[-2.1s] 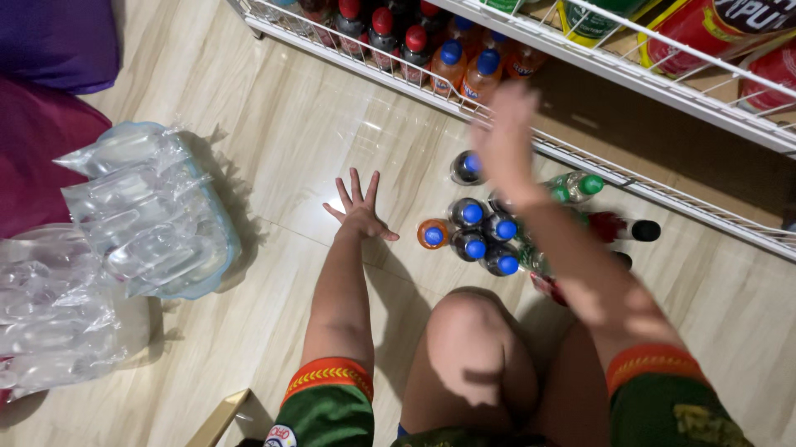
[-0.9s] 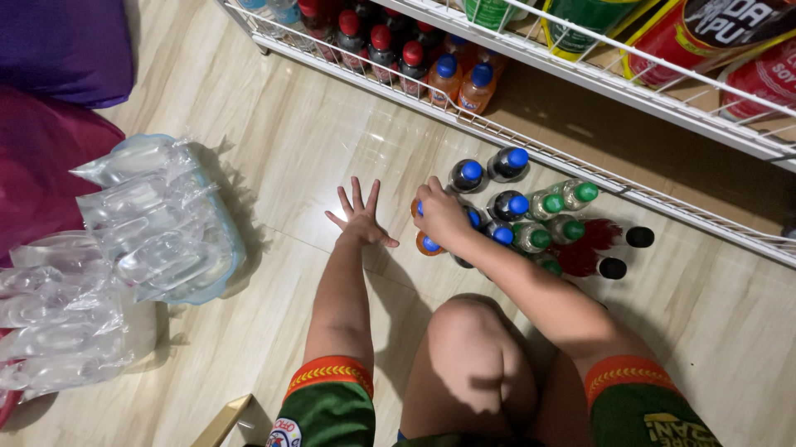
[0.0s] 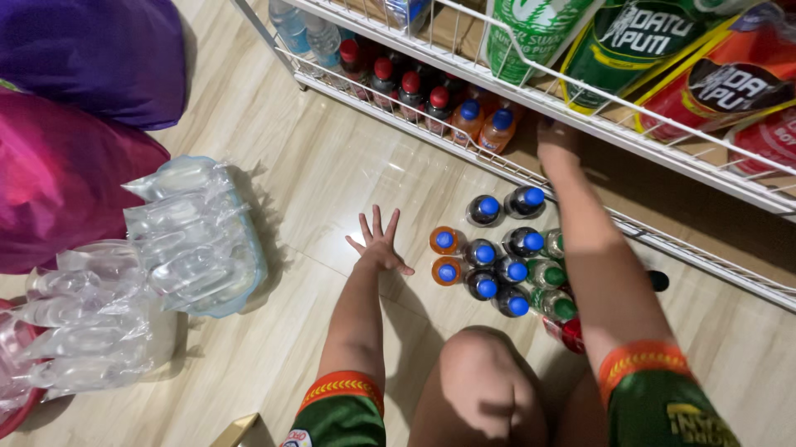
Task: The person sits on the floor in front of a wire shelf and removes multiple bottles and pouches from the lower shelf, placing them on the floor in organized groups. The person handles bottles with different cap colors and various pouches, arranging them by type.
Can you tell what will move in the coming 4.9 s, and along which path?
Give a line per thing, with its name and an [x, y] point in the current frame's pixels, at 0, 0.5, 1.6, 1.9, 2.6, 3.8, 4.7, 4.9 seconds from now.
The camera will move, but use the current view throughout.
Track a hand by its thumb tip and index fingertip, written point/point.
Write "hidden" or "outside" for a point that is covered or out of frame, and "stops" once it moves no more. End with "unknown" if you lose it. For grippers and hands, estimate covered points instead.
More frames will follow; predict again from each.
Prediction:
orange soda bottle with blue cap: hidden [437, 197] [450, 211] stops
orange soda bottle with blue cap: hidden hidden hidden [536, 146] [452, 182] [461, 186] stops
orange soda bottle with blue cap: [498, 130] [498, 130] [498, 130] [498, 130] [498, 130] [418, 226] [421, 260] [421, 260]
left hand: [413, 276]/[396, 209] [412, 277]/[395, 210] [412, 279]/[396, 211] [413, 278]/[397, 212] [402, 260]/[375, 204] unknown
right hand: [540, 113]/[562, 97] [441, 213]/[445, 194] [567, 110]/[581, 104] [531, 174]/[551, 164] [447, 185]/[456, 170] [423, 247]/[423, 232] [508, 118]/[522, 92] [504, 124]/[513, 102]

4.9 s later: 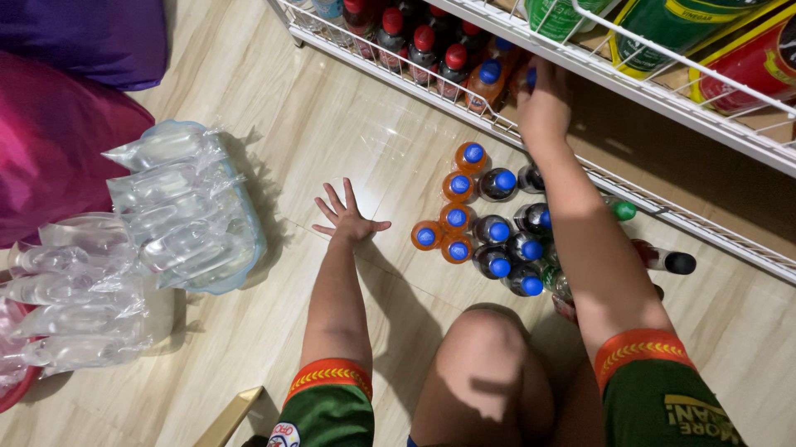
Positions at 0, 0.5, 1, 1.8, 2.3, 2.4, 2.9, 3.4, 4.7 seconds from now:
orange soda bottle with blue cap: [525, 79] [431, 161] [411, 207] stops
orange soda bottle with blue cap: hidden hidden hidden [537, 69] [469, 142] [443, 145] [417, 172] stops
right hand: [522, 87]/[534, 61] [443, 185]/[444, 168] [411, 216]/[408, 198] [532, 64]/[556, 47] [469, 165]/[479, 143] [445, 168]/[453, 146] [414, 178]/[414, 167] [540, 43]/[547, 36] [436, 137]/[439, 116]

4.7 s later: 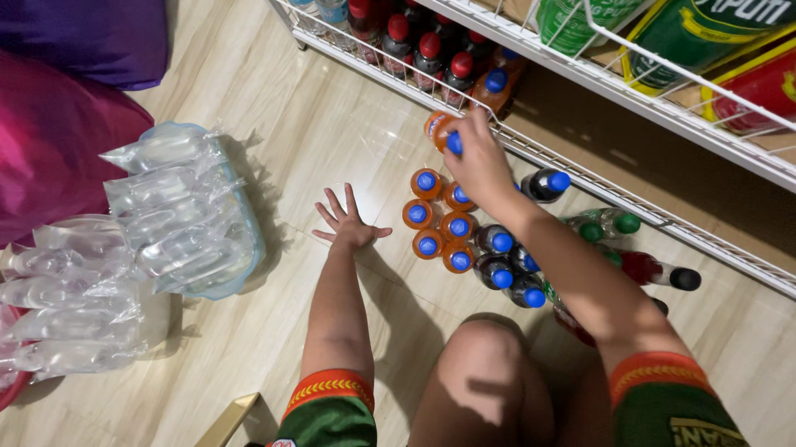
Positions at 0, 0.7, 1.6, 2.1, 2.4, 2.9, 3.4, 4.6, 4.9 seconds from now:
orange soda bottle with blue cap: [444, 133] [443, 156] stops
orange soda bottle with blue cap: [491, 93] [486, 92] [381, 207] [388, 237] [397, 246] stops
orange soda bottle with blue cap: [507, 61] [507, 61] [507, 61] [507, 61] [507, 61] [507, 77] [399, 168] [398, 216] [398, 216]
left hand: [393, 234]/[345, 186] [393, 236]/[344, 186] [388, 234]/[344, 187] [385, 234]/[345, 185] [393, 234]/[345, 185] [395, 237]/[344, 187] [391, 230]/[344, 181] [362, 215]/[351, 189] [361, 214]/[353, 190]
right hand: [445, 153]/[450, 132] [471, 101]/[488, 79] [384, 221]/[379, 200] [394, 246]/[390, 238] [403, 221]/[400, 208] [497, 81]/[520, 59] [408, 188]/[410, 162] [524, 32]/[538, 29] [530, 31]/[552, 17]

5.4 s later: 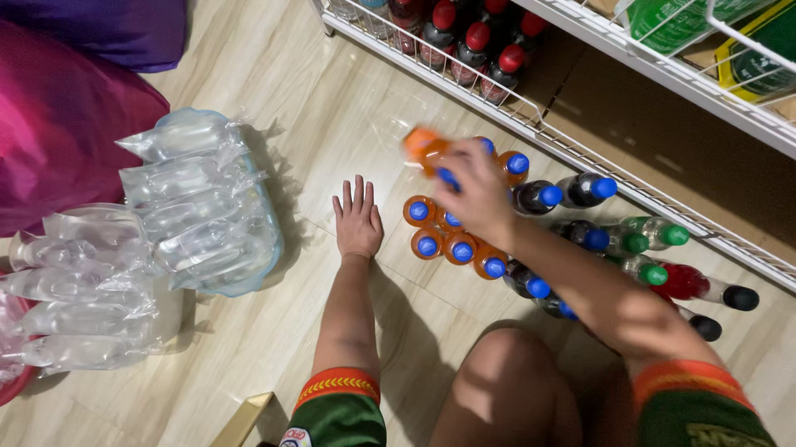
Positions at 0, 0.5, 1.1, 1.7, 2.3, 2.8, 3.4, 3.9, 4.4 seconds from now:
orange soda bottle with blue cap: [430, 153] [419, 171] [425, 178] stops
orange soda bottle with blue cap: hidden hidden hidden [477, 109] [442, 144] [446, 149] stops
right hand: [444, 180]/[442, 165] [416, 173]/[417, 154] [583, 25]/[594, 12] [481, 146]/[488, 127] [430, 148]/[434, 131] [411, 186]/[414, 172] [418, 183]/[424, 170] [490, 65]/[509, 37] [485, 93]/[505, 72]

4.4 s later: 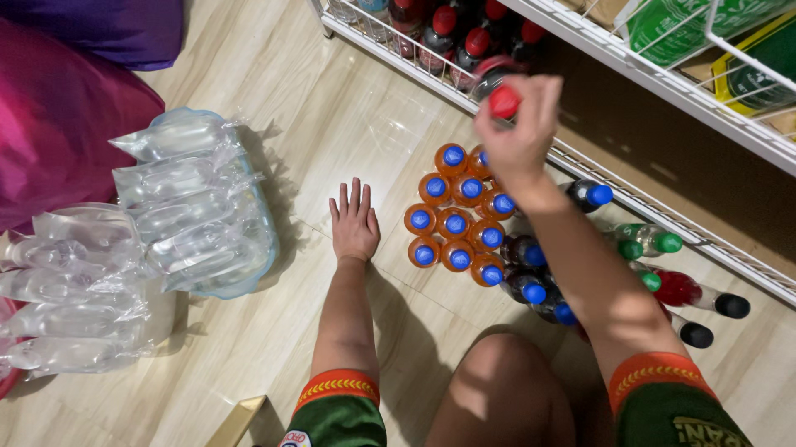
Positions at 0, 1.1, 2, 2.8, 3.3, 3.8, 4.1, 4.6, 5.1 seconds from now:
cola bottle with red cap: [499, 89] [390, 237] stops
cola bottle with red cap: [527, 38] [524, 38] [382, 187] [386, 203] stops
cola bottle with red cap: hidden hidden [531, 31] [530, 20] [534, 37] [403, 140] [391, 162] [402, 170] [402, 170]
right hand: [487, 102]/[508, 82] [508, 62]/[538, 20] [387, 196]/[381, 179] [523, 40]/[531, 29] [529, 54]/[550, 33] [408, 158]/[406, 139] [393, 172]/[387, 156] [494, 59]/[495, 44] [555, 21]/[566, 4]

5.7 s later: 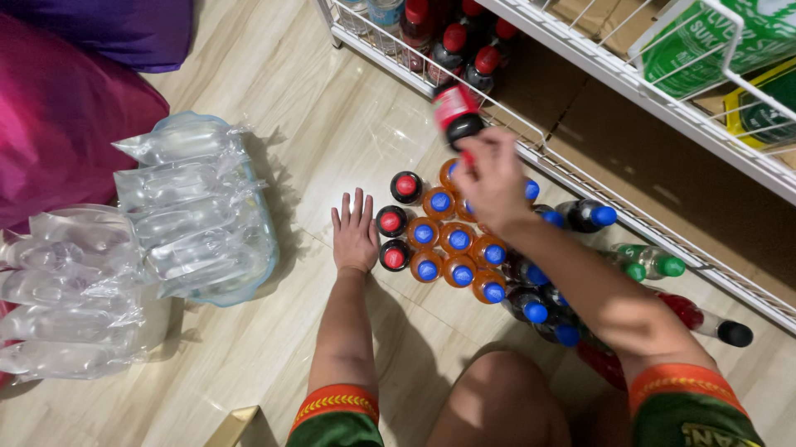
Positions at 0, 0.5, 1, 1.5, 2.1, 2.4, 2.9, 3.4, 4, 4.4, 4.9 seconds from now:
cola bottle with red cap: [458, 118] [419, 154] [420, 167] stops
cola bottle with red cap: [480, 72] [480, 72] [481, 70] [492, 74] [354, 198] [358, 214] [363, 235] stops
cola bottle with red cap: [502, 37] [502, 37] [502, 37] [502, 37] [502, 37] [502, 37] [500, 48] [518, 57] [367, 199] [377, 200] [377, 200]
left hand: [374, 222]/[369, 195] [374, 222]/[370, 196] [375, 223]/[370, 196] [374, 222]/[368, 196] [333, 229]/[326, 206] [333, 230]/[325, 207] [336, 232]/[328, 207] stops
right hand: [464, 158]/[466, 137] [418, 166]/[415, 147] [471, 75]/[488, 62] [486, 89]/[506, 65] [359, 221]/[355, 199] [352, 243]/[348, 234] [494, 56]/[512, 42] [515, 72]/[524, 51] [360, 202]/[358, 193] [411, 123]/[426, 88] [533, 15]/[560, 0]

